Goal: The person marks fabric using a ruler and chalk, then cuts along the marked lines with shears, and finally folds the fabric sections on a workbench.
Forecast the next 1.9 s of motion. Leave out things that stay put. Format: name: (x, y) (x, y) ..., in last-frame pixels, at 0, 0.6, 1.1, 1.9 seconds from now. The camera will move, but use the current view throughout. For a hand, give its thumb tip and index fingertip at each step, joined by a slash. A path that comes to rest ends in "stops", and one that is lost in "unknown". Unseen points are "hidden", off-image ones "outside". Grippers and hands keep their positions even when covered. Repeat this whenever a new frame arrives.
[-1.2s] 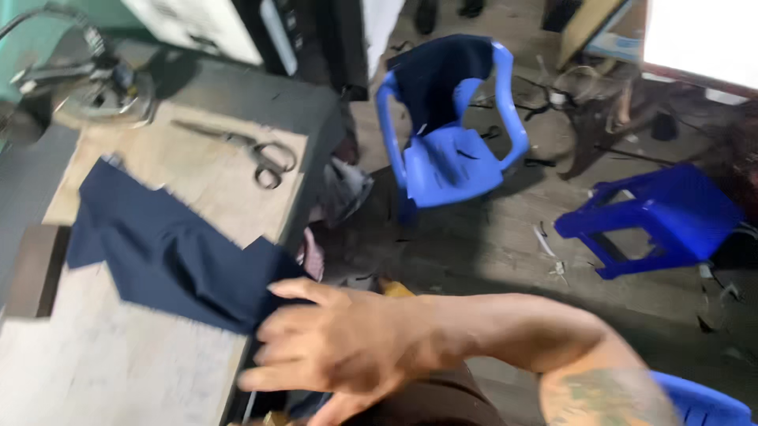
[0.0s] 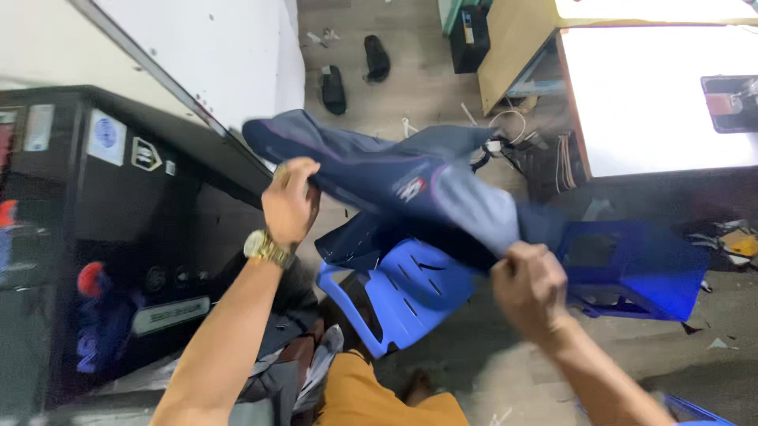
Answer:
dark navy garment with logo: (403, 187) (361, 231) stops
left hand: (309, 177)/(321, 166) (272, 347)/(271, 319) outside outside
right hand: (509, 254)/(503, 255) (384, 373)/(384, 367) outside outside

